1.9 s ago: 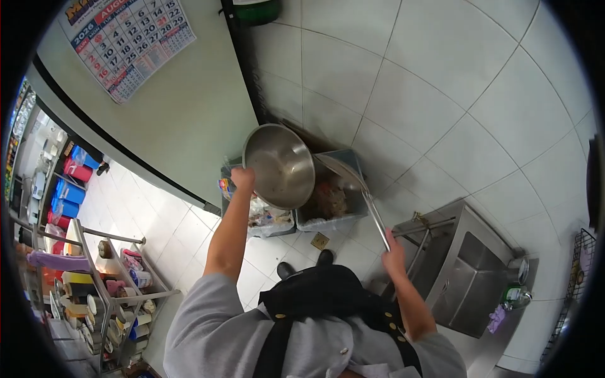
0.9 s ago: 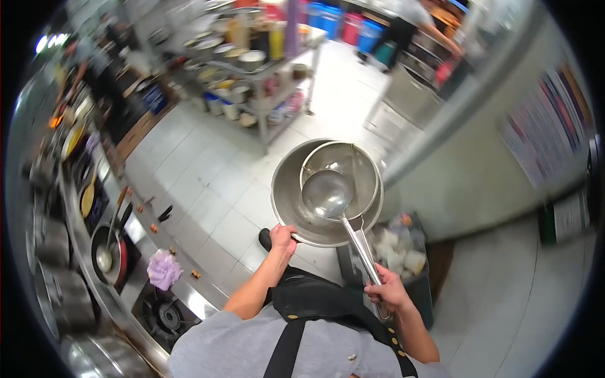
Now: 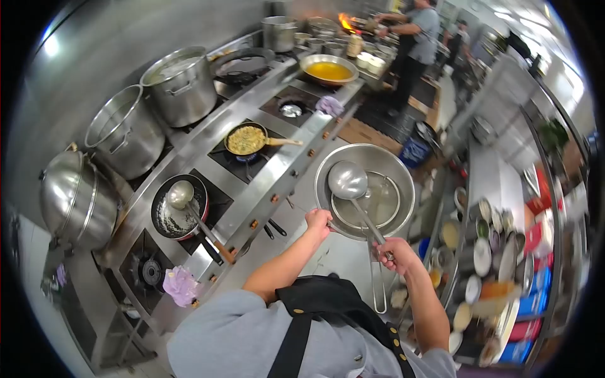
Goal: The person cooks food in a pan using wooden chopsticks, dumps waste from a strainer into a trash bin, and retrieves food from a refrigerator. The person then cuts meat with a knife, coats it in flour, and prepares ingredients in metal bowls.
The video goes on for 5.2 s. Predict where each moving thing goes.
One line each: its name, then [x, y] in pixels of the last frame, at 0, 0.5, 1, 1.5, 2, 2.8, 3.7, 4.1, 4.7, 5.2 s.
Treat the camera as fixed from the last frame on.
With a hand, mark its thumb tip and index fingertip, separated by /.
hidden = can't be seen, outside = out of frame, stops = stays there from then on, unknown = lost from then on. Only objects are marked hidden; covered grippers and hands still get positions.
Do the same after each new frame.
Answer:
large steel mixing bowl: [364, 192] [302, 102] [291, 97] stops
wire-handled mesh strainer: [367, 199] [305, 108] [296, 101] stops
all-steel ladle: [348, 180] [315, 54] [334, 53] [333, 58] [337, 49] [342, 30] [316, 33] [269, 75] [238, 125] [233, 133]
small frying pan with omelette: [246, 140] [246, 140] [246, 140] [244, 139] [273, 82] [336, 51] [310, 50] [251, 117] [242, 142] [242, 142]
left hand: [329, 213]/[324, 208] [299, 121]/[295, 120] [288, 114]/[282, 120] [283, 135]/[288, 139] [307, 90]/[309, 94] [340, 63]/[338, 65] [332, 66]/[332, 72] [292, 121]/[293, 130] [272, 201]/[274, 204] [269, 203]/[271, 199]
right hand: [378, 244]/[376, 245] [348, 88]/[346, 91] [357, 71]/[358, 72] [358, 73]/[359, 75] [362, 63]/[364, 62] [373, 49]/[374, 51] [364, 53]/[361, 48] [319, 71]/[316, 66] [295, 101]/[289, 96] [291, 108]/[287, 103]

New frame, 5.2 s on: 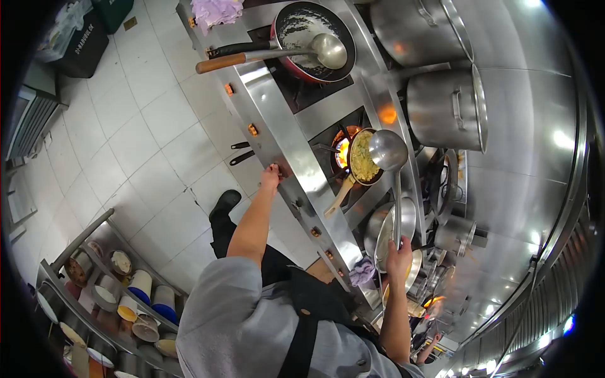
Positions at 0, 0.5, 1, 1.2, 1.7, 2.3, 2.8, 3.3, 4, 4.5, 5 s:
all-steel ladle: [388, 150] [383, 150] [408, 161] [453, 204] [429, 269] hidden hidden hidden hidden hidden hidden
left hand: [276, 161]/[280, 165] [277, 163]/[280, 165] [349, 196]/[340, 201] [348, 200]/[338, 201] [393, 289]/[387, 295] [385, 282]/[373, 287] [231, 247]/[234, 247] unknown
right hand: [392, 239]/[399, 236] [389, 238]/[396, 234] [379, 244]/[382, 240] [411, 277]/[409, 280] [390, 299]/[392, 300] [370, 323]/[370, 324] [165, 305]/[178, 301] unknown

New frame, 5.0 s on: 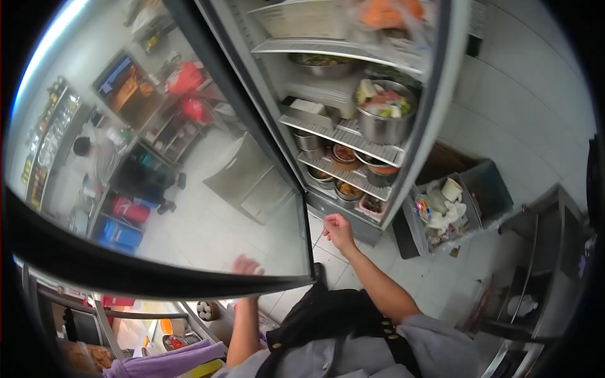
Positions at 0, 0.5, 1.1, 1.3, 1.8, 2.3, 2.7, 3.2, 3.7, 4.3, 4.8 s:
glass refrigerator door: [161, 161] [183, 164] [190, 133] [190, 133] [190, 133] [190, 133] [190, 133] [190, 133] [167, 151] [129, 189] [93, 238]
round steel container of meat portions: [320, 174] [317, 175] [311, 175] [306, 190] [311, 238] [315, 202] hidden hidden hidden hidden hidden
portion of raw meat: hidden hidden hidden hidden hidden [278, 203] [230, 272] [202, 280] [143, 297] [143, 299] [150, 303]
small clear plastic bag: hidden hidden hidden hidden hidden [277, 202] [230, 273] [201, 280] [143, 297] [143, 300] [151, 303]
left hand: [251, 262]/[250, 254] [212, 251]/[217, 248] [278, 270]/[278, 269] [276, 202]/[275, 202] [337, 170]/[336, 161] [275, 204]/[272, 206] [229, 273]/[227, 276] [198, 283]/[196, 286] [144, 294]/[144, 297] [142, 312]/[143, 316] [157, 308]/[156, 314]
right hand: [323, 219]/[325, 215] [327, 171]/[327, 174] [324, 176]/[327, 175] [322, 195]/[321, 197] [329, 250]/[329, 254] [327, 213]/[328, 214] [322, 171]/[317, 173] [309, 176]/[309, 177] [203, 227]/[201, 224] [177, 225]/[178, 225] [130, 324]/[130, 327]

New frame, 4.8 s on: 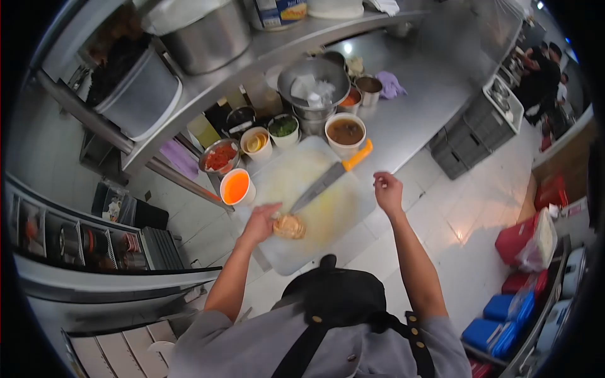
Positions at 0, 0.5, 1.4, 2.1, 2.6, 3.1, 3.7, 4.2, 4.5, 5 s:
portion of raw meat: [289, 227] [296, 230] [307, 224] [289, 202] [299, 224] [307, 206] [314, 189] [307, 199] [312, 197] [400, 120]
small clear plastic bag: [287, 226] [292, 230] [304, 224] [286, 203] [295, 223] [303, 206] [310, 188] [300, 203] [306, 200] [393, 120]
orange-handled knife: [333, 175] [333, 175] [333, 175] [333, 175] [335, 175] [321, 200] [340, 218] [320, 162] [335, 163] [335, 163]
left hand: [271, 217]/[276, 206] [272, 224]/[271, 223] [282, 217]/[280, 216] [271, 209]/[267, 208] [276, 216]/[274, 216] [289, 195]/[286, 196] [294, 173]/[287, 176] [280, 208]/[280, 210] [291, 199]/[288, 197] [389, 114]/[383, 115]
right hand: [379, 178]/[377, 172] [313, 53]/[311, 50] [356, 30]/[355, 26] [414, 129]/[417, 119] [369, 175]/[360, 168] [336, 205]/[338, 210] [342, 213]/[345, 219] [336, 178]/[328, 164] [318, 202]/[315, 188] [406, 123]/[407, 116]

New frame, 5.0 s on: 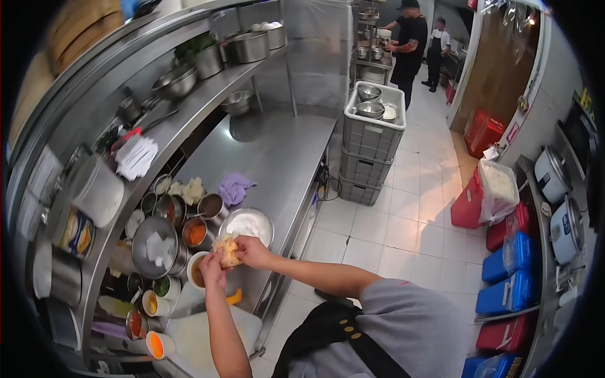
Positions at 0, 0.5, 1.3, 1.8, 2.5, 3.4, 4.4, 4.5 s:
portion of raw meat: [228, 252] [246, 232] [241, 232] [239, 235] [238, 154] [227, 142] stops
small clear plastic bag: [227, 250] [244, 233] [235, 230] [165, 238] [167, 247] [152, 236] stops
shallow steel bowl of flour: [247, 232] [247, 232] [247, 232] [245, 235] [244, 154] [231, 140] stops
purple cleaning cloth: [234, 188] [234, 188] [234, 188] [234, 188] [234, 188] [223, 234] [235, 266] [234, 268]
left hand: [220, 248]/[220, 247] [235, 234]/[239, 233] [224, 224]/[224, 225] [153, 245]/[149, 247] [157, 241]/[153, 243] [235, 234]/[224, 226] [249, 258]/[235, 254] [246, 258]/[234, 255]
right hand: [235, 251]/[233, 242] [234, 226]/[230, 219] [227, 215]/[222, 212] [268, 227]/[269, 223] [261, 149]/[258, 151] [288, 149]/[284, 152] [185, 68]/[184, 65] [183, 65]/[182, 64]

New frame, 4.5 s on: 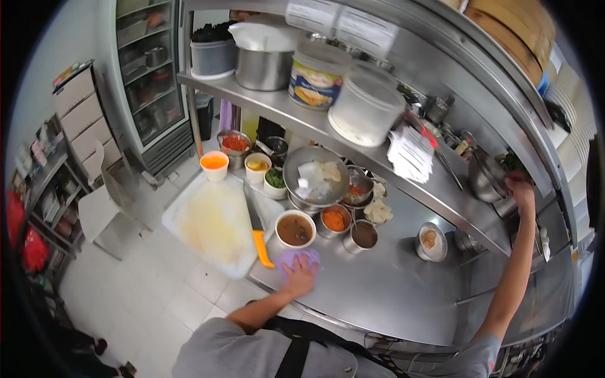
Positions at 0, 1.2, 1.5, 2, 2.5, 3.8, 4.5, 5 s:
purple cleaning cloth: [299, 264] [332, 370] hidden hidden hidden hidden hidden hidden
small steel mixing bowl: [491, 176] outside outside hidden hidden hidden hidden hidden
left hand: [310, 274]/[313, 262] outside outside outside unknown
right hand: [505, 178]/[506, 176] outside unknown

